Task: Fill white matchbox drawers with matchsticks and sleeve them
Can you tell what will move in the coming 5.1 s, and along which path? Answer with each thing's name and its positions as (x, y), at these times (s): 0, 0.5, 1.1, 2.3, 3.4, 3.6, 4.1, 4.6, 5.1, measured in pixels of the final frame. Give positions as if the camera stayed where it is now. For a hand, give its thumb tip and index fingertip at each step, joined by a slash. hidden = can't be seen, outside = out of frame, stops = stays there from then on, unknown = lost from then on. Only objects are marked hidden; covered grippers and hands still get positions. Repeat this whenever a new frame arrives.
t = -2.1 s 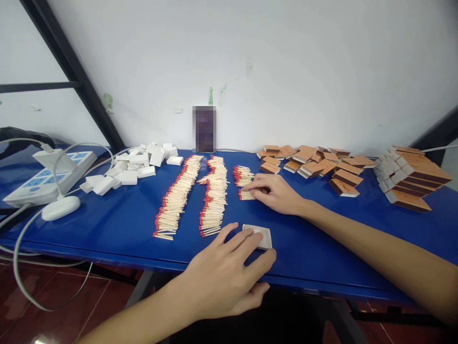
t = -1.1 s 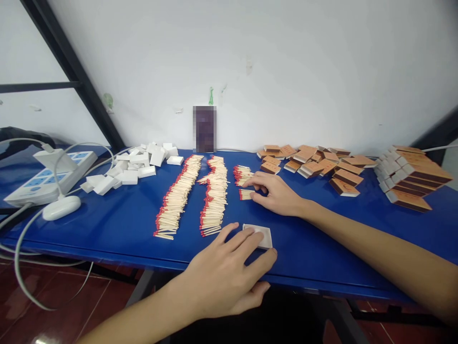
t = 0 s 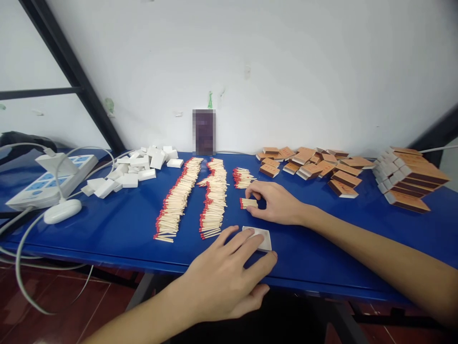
right hand: (250, 208)/(250, 201) (250, 205)/(251, 202) (251, 188)/(246, 189) (252, 190)/(240, 189) (247, 190)/(245, 193) (246, 190)/(246, 194) (247, 186)/(242, 189) stops

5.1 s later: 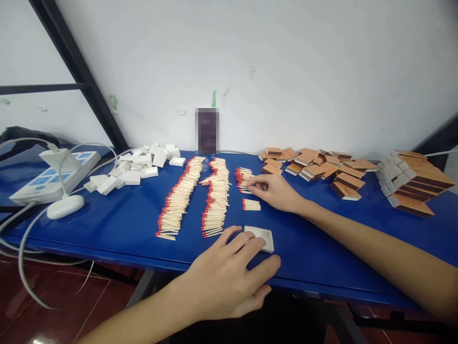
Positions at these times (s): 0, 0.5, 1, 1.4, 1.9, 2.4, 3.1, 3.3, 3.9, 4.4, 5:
right hand: (248, 187)/(245, 190) (250, 188)/(249, 192) (250, 189)/(248, 192) (250, 186)/(242, 187) (251, 187)/(241, 186) (251, 186)/(243, 188) (251, 187)/(241, 185) (250, 187)/(241, 186) (250, 187)/(242, 188) (252, 189)/(248, 193) (253, 190)/(256, 195)

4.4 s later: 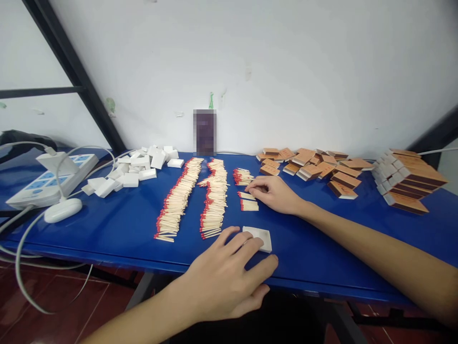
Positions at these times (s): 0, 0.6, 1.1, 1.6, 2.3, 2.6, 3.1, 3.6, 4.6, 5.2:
right hand: (250, 189)/(246, 193) (251, 190)/(254, 195) (244, 191)/(246, 196) (245, 183)/(246, 184) (244, 184)/(245, 186) (244, 182)/(246, 185) (244, 184)/(246, 187) (248, 175)/(253, 177) (242, 191)/(248, 195) (243, 191)/(247, 196)

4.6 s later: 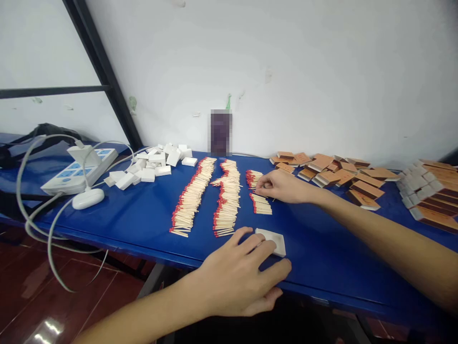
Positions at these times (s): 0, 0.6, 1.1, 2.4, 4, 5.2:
right hand: (255, 192)/(260, 197) (256, 192)/(260, 197) (263, 190)/(267, 195) (254, 189)/(257, 194) (262, 186)/(267, 192) (267, 186)/(265, 187)

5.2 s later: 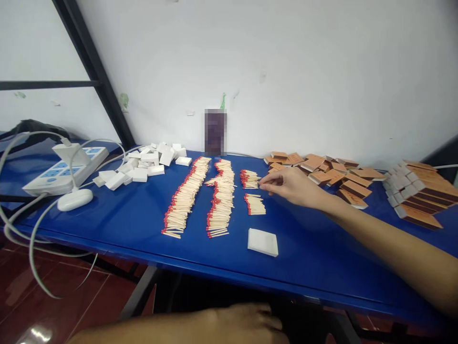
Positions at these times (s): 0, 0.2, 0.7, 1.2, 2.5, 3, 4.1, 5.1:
single matchstick: (269, 190) (267, 188) (263, 185) (259, 182) hidden hidden hidden hidden
left hand: outside outside outside/(276, 340) stops
right hand: (261, 186)/(258, 187) (254, 186)/(252, 189) (253, 187)/(251, 190) (266, 183)/(265, 187) (267, 214)/(254, 211) (266, 216)/(257, 217) (264, 215)/(255, 212) (262, 213)/(255, 210)

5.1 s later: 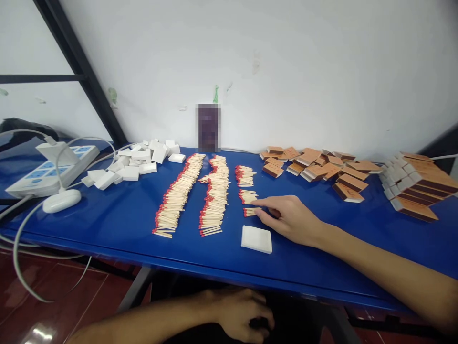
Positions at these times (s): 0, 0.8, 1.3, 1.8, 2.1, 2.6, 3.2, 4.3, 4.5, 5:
right hand: (257, 210)/(250, 207) (257, 209)/(250, 204) (257, 210)/(250, 209) (252, 203)/(252, 210) (253, 203)/(253, 210) (252, 200)/(250, 205) (253, 200)/(251, 205) (252, 198)/(251, 203) (252, 199)/(252, 204) (248, 193)/(249, 198)

